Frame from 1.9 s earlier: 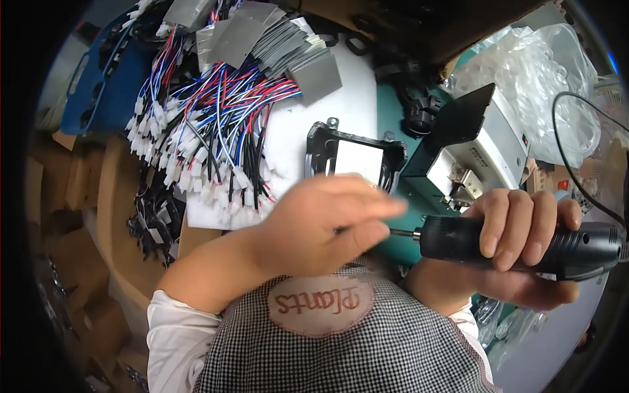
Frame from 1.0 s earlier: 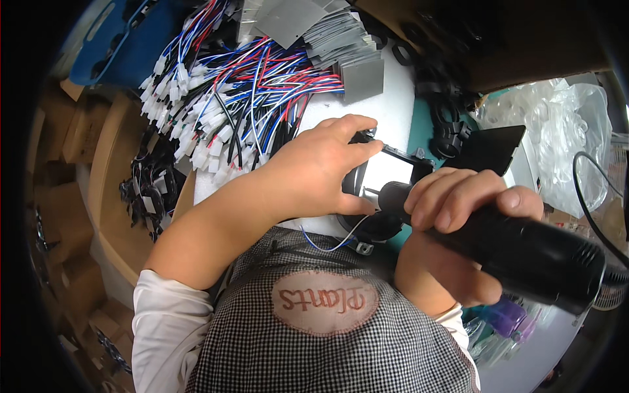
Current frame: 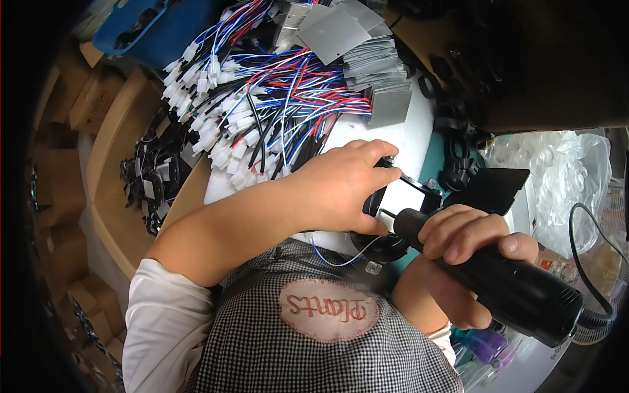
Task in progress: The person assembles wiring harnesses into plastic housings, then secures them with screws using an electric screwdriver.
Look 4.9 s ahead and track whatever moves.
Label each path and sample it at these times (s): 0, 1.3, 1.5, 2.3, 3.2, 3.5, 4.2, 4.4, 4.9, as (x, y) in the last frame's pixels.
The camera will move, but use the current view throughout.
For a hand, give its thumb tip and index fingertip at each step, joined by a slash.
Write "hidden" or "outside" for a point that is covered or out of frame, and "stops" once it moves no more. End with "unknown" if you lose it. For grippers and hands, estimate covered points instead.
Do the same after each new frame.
black electric screwdriver: (488, 273) (523, 300) (518, 287) (504, 280) (520, 286) (518, 283) (519, 297) (520, 316) (525, 317)
black housing with wired metal plate: (397, 208) (243, 119) (131, 155) hidden hidden hidden hidden hidden hidden
black plastic housing: hidden hidden hidden hidden hidden hidden (389, 190) (437, 211) (458, 226)
left hand: (377, 226)/(394, 172) (215, 165)/(190, 71) (117, 163)/(120, 153) (334, 51)/(346, 36) (456, 72)/(470, 57) (478, 63)/(479, 56) (352, 254)/(366, 238) (426, 249)/(454, 230) (560, 185)/(562, 177)
right hand: (465, 354)/(521, 241) (533, 355)/(565, 286) (535, 336)/(558, 276) (506, 315)/(518, 257) (509, 309)/(512, 256) (510, 306)/(515, 255) (517, 331)/(532, 278) (506, 342)/(529, 298) (510, 342)/(531, 299)

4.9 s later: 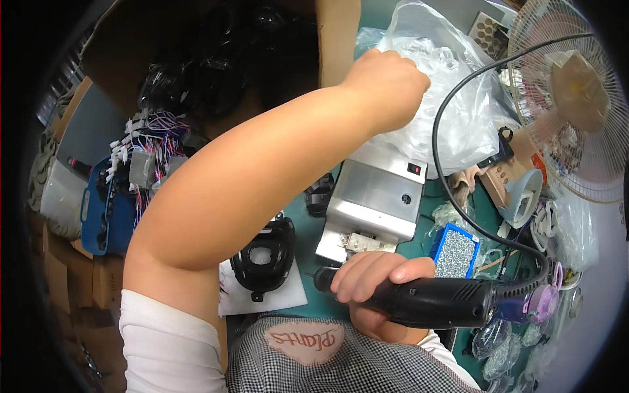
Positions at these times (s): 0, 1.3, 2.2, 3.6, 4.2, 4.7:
black electric screwdriver: (408, 298) (425, 279) (377, 277) (378, 270) (370, 274) (363, 273)
clear plastic lens: hidden (413, 71) (260, 256) stops
black lens retaining ring: hidden hidden (245, 164) (275, 163) (258, 256) (263, 255)
left hand: (412, 101)/(411, 91) (409, 75)/(415, 63) (253, 250)/(246, 247) (275, 185)/(268, 174) (251, 272)/(249, 265) (253, 267)/(255, 262)
right hand: (393, 340)/(404, 270) (427, 319)/(411, 250) (416, 322)/(401, 232) (408, 313)/(396, 231) (408, 323)/(394, 229) (403, 318)/(379, 234)

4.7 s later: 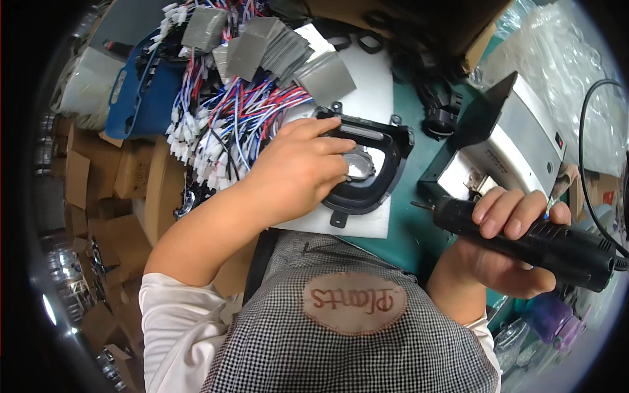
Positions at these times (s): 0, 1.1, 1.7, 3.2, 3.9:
black electric screwdriver: (523, 240) (534, 249) (552, 289) (483, 197) (466, 198)
metal LED plate with wires: hidden (117, 17) (240, 120) (358, 162) (363, 165)
left hand: (336, 176)/(343, 170) (141, 24)/(125, 3) (205, 183)/(258, 84) (363, 185)/(364, 130) (363, 185)/(370, 131)
right hand: (540, 308)/(562, 203) (547, 313)/(574, 215) (536, 358)/(596, 267) (517, 304)/(525, 135) (436, 267)/(469, 121)

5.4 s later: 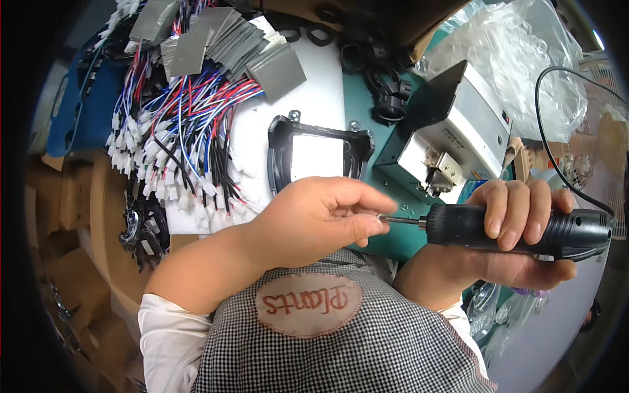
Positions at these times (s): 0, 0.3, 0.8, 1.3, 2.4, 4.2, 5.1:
black electric screwdriver: (516, 229) (512, 226) (486, 227) (429, 198) (349, 168) (499, 195) (512, 195)
black plastic housing: (319, 159) (319, 159) (319, 159) (324, 167) (316, 172) hidden hidden
left hand: (373, 224)/(384, 207) (360, 215)/(364, 211) (347, 218)/(356, 199) (302, 199)/(306, 132) (307, 194)/(304, 134) (287, 19)/(289, 4) (305, 89)/(320, 74)
right hand: (565, 284)/(574, 196) (560, 289)/(570, 200) (544, 300)/(555, 191) (476, 322)/(491, 133) (313, 262)/(319, 104) (499, 237)/(482, 165) (531, 238)/(507, 166)

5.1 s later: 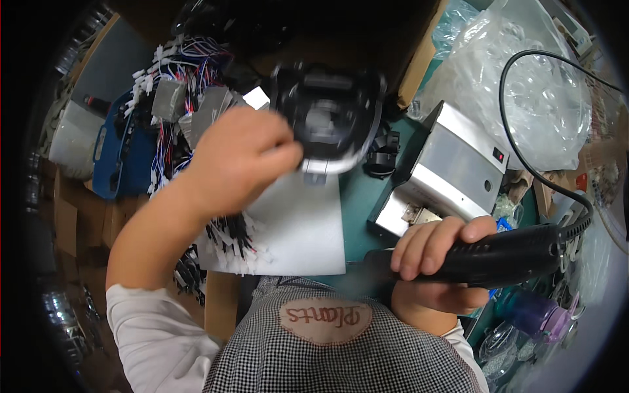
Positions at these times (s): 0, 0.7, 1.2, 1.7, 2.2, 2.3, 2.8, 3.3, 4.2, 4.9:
black electric screwdriver: (467, 260) (476, 317) (492, 307) (502, 297) (500, 292) (494, 293) (504, 286) (511, 276) (475, 276) (453, 267)
black plastic housing: (324, 118) (302, 228) stops
clear plastic lens: hidden hidden hidden hidden hidden hidden hidden (499, 91) (295, 166) (299, 225)
left hand: (280, 168)/(288, 156) (387, 191)/(404, 171) (516, 107)/(522, 66) (506, 105)/(510, 72) (501, 52)/(501, 47) (505, 58)/(505, 51) (508, 111)/(480, 81) (501, 104)/(476, 77) (303, 167)/(311, 155) (294, 220)/(286, 219)
right hand: (483, 308)/(468, 226) (445, 373)/(490, 297) (468, 354)/(495, 284) (474, 338)/(503, 267) (490, 338)/(500, 256) (480, 337)/(493, 254) (495, 329)/(497, 249) (503, 322)/(500, 245) (498, 319)/(505, 233) (488, 323)/(495, 220)

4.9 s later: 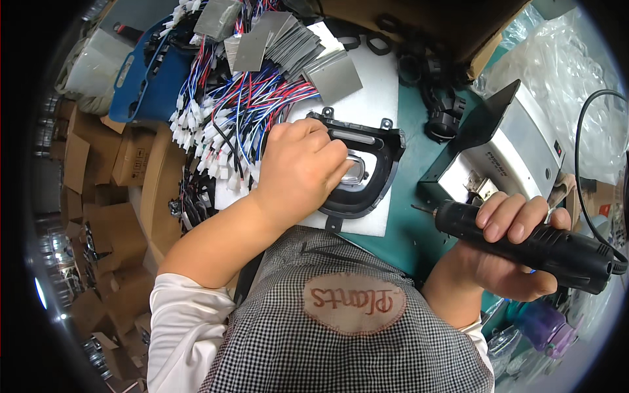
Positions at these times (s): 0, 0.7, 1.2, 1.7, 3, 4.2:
black electric screwdriver: (523, 244) (525, 238) (531, 236) (520, 238) (522, 231) (550, 294)
black lens retaining ring: (378, 44) (378, 44) (401, 58) (350, 169) stops
left hand: (344, 165)/(338, 161) (378, 125)/(391, 107) (391, 73)/(397, 67) (331, 189)/(329, 177) (314, 94)/(356, 63) (113, 42)/(155, 12)
right hand: (544, 310)/(567, 203) (542, 305)/(559, 203) (544, 299)/(558, 203) (542, 307)/(560, 199) (540, 288)/(550, 193) (541, 360)/(596, 275)

